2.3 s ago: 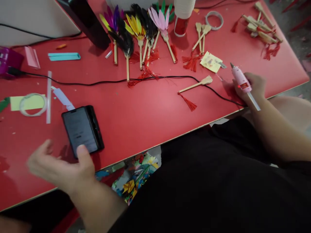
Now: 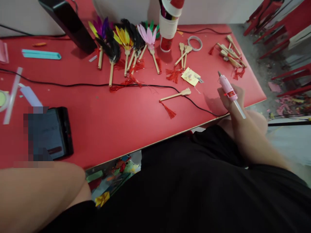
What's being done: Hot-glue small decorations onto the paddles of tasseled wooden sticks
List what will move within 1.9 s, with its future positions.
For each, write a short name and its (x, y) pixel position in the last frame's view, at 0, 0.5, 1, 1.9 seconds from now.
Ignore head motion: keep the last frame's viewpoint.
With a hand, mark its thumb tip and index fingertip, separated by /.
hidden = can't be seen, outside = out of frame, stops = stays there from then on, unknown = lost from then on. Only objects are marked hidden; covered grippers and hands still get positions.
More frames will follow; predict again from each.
pink hot glue gun: (228, 89) (239, 87) (226, 75) (199, 103)
wooden paddle stick with red tassel: (175, 96) (175, 96) (179, 95) (185, 92)
right hand: (218, 90)/(223, 95) (222, 90)/(230, 96) (215, 81)/(223, 84) (198, 102)/(199, 102)

